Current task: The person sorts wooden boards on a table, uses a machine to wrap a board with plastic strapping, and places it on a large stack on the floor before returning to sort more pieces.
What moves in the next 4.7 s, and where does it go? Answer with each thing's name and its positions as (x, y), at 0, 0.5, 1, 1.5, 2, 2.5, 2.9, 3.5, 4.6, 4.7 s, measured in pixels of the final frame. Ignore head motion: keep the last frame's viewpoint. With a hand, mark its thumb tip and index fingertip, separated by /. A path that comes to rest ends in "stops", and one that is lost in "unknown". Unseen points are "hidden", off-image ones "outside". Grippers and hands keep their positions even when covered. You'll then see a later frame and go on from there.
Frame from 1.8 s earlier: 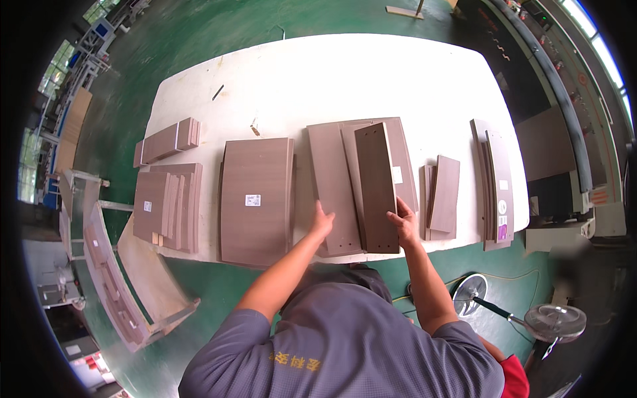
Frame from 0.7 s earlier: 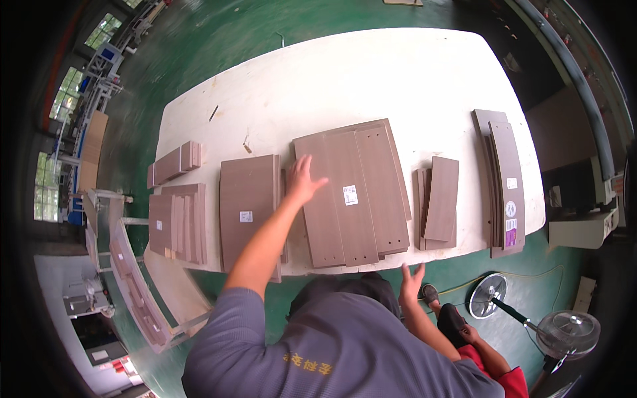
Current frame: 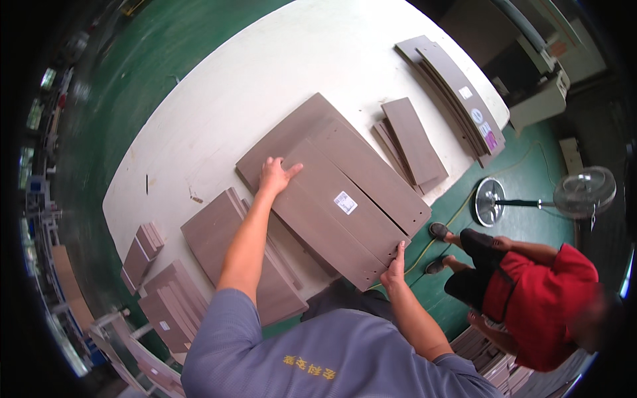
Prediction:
stack of brown wooden boards: (348, 202) (374, 239) (396, 287) (412, 387) outside outside outside stops
left hand: (302, 168)/(280, 160) (333, 213)/(312, 198) (345, 241)/(343, 227) (429, 361)/(429, 346) outside outside outside outside outside outside
right hand: (404, 241)/(387, 239) (424, 272)/(413, 267) (429, 332)/(430, 321) outside outside outside outside outside outside outside

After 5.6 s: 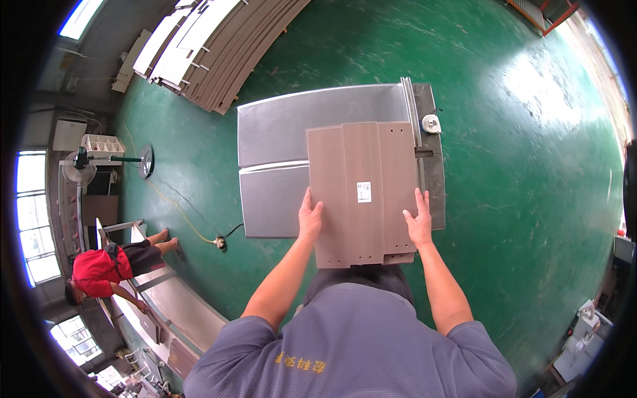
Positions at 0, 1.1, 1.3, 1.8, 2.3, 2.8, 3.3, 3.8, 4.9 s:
white plastic strap: (274, 166) (274, 166) (274, 166) (274, 166) (274, 166) (273, 167) (336, 126) (399, 125) (363, 139)
left hand: (321, 203)/(310, 188) (383, 142)/(374, 110) (395, 147)/(391, 125) (344, 133)/(325, 112) (328, 236)/(315, 216) (241, 163)/(240, 171) (284, 146)/(285, 136) (258, 161)/(260, 151) (286, 158)/(286, 145)
right hand: (407, 212)/(419, 189) (394, 273)/(396, 277) (403, 263)/(405, 264) (402, 277)/(404, 278) (403, 248)/(415, 221) (411, 242)/(420, 216) (405, 117)/(406, 115) (470, 148)/(469, 155) (409, 205)/(426, 189)

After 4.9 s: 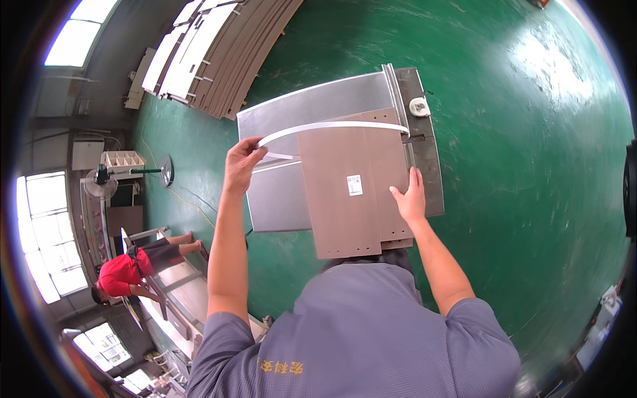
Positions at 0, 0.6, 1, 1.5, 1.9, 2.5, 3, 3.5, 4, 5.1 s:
stack of brown wooden boards: (354, 184) (360, 184) (364, 182) (363, 180) (365, 177) (351, 145) (345, 116) stops
white plastic strap: (333, 124) (353, 143) (353, 143) (350, 141) (354, 139) (341, 101) (337, 76) stops
white plastic strap: hidden hidden hidden hidden hidden (251, 169) (251, 169) (255, 167) (277, 138) (342, 108)
left hand: (266, 150)/(265, 139) (322, 193)/(307, 179) (325, 233)/(313, 225) (326, 249)/(330, 243) (330, 246)/(333, 240) (312, 207)/(308, 196) (308, 172)/(302, 161) (236, 162)/(238, 162) (262, 152)/(259, 138) (249, 151)/(247, 148)
right hand: (397, 185)/(413, 168) (394, 188)/(411, 171) (423, 223)/(446, 215) (412, 230)/(408, 231) (415, 224)/(410, 225) (397, 191)/(396, 195) (380, 176)/(378, 178) (373, 187)/(373, 182) (386, 131)/(384, 124) (422, 132)/(419, 134)

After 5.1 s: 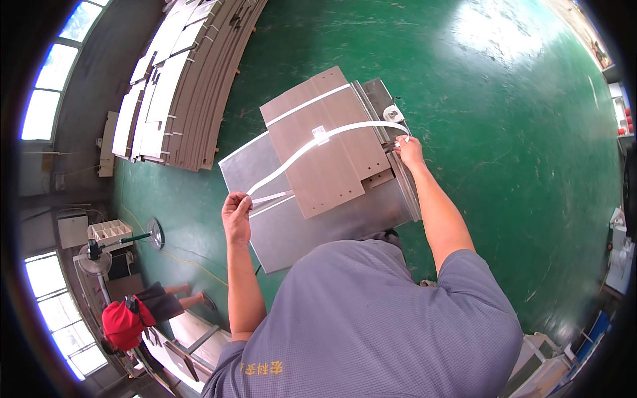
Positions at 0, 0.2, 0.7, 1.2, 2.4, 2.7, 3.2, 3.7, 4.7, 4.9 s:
stack of brown wooden boards: (323, 139) (323, 139) (323, 139) (323, 139) (323, 141) (324, 141) (323, 143) (300, 187) (321, 175) (321, 175)
white plastic strap: (309, 102) (309, 102) (309, 102) (309, 102) (309, 103) (315, 102) (309, 107) (262, 190) (286, 189) (284, 189)
white plastic strap: (323, 136) (319, 139) (330, 164) (341, 166) (337, 170) (338, 168) (338, 170) (329, 180) (350, 157) (351, 158)
left hand: (247, 198)/(243, 196) (252, 199)/(245, 193) (309, 188)/(305, 171) (341, 209)/(340, 174) (295, 95)/(285, 87) (305, 94)/(293, 92) (295, 94)/(285, 103) (248, 198)/(244, 206) (278, 202)/(271, 199) (278, 198)/(269, 193)
right hand: (398, 137)/(396, 139) (401, 144)/(404, 142) outside (429, 397)/(449, 377) (354, 204)/(353, 203) (352, 206)/(353, 204) (348, 204)/(352, 198) (353, 187)/(361, 179) (385, 170)/(392, 164) (379, 164)/(389, 151)

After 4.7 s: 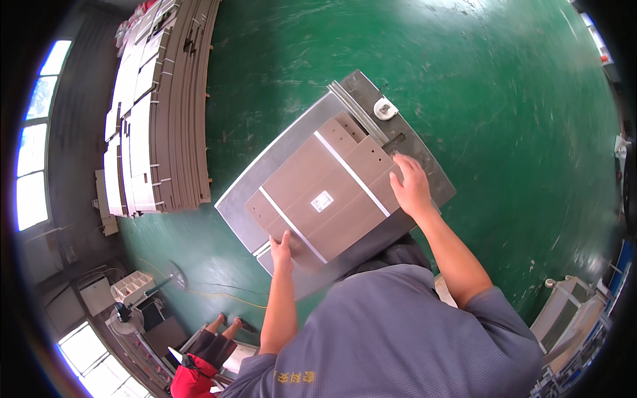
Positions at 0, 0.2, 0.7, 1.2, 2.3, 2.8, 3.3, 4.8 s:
white plastic strap: (262, 249) (262, 249) (262, 249) (264, 248) (288, 241) (344, 183) (339, 184) (330, 182)
left hand: (288, 233)/(280, 229) (287, 229)/(276, 224) (293, 225)/(281, 220) (255, 246)/(257, 250) (270, 239)/(268, 231) (272, 245)/(269, 237) (275, 246)/(271, 240) (279, 241)/(274, 230)
right hand: (394, 177)/(400, 167) (385, 168)/(392, 151) (389, 164)/(393, 147) (408, 143)/(419, 128) (317, 253)/(307, 228) (439, 109)/(433, 106) (406, 133)/(404, 135) (393, 144)/(391, 138)

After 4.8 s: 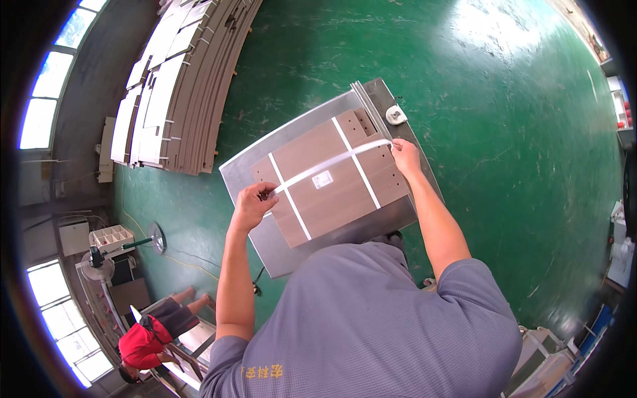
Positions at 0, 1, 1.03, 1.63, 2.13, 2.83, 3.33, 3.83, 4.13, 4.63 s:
stack of brown wooden boards: (326, 177) (332, 174) (333, 172) (333, 166) (291, 191) (295, 224) (245, 248) (166, 241) (139, 232) (113, 209)
white plastic strap: (290, 197) (296, 196) (296, 195) (298, 194) (248, 200) (260, 245) (214, 264) (148, 257) (128, 251) (104, 224)
white plastic strap: (356, 162) (364, 161) (366, 160) (369, 156) (321, 197) (322, 215) (257, 243) (168, 232) (134, 216) (109, 196)
white plastic strap: (333, 160) (330, 178) (330, 176) (333, 172) (286, 195) (293, 229) (243, 255) (165, 250) (136, 237) (110, 212)
left hand: (275, 200)/(273, 190) (303, 223)/(294, 225) (303, 222)/(294, 225) (300, 225)/(291, 225) (247, 221)/(243, 220) (250, 250)/(256, 251) (213, 261)/(222, 258) (147, 260)/(154, 255) (128, 262)/(134, 257) (106, 233)/(111, 228)
right hand: (394, 147)/(394, 143) (400, 187)/(407, 168) (401, 187)/(408, 168) (401, 166)/(410, 156) (348, 220)/(352, 219) (337, 201)/(346, 195) (273, 235)/(282, 232) (168, 214)/(178, 212) (129, 194)/(141, 197) (105, 181)/(113, 179)

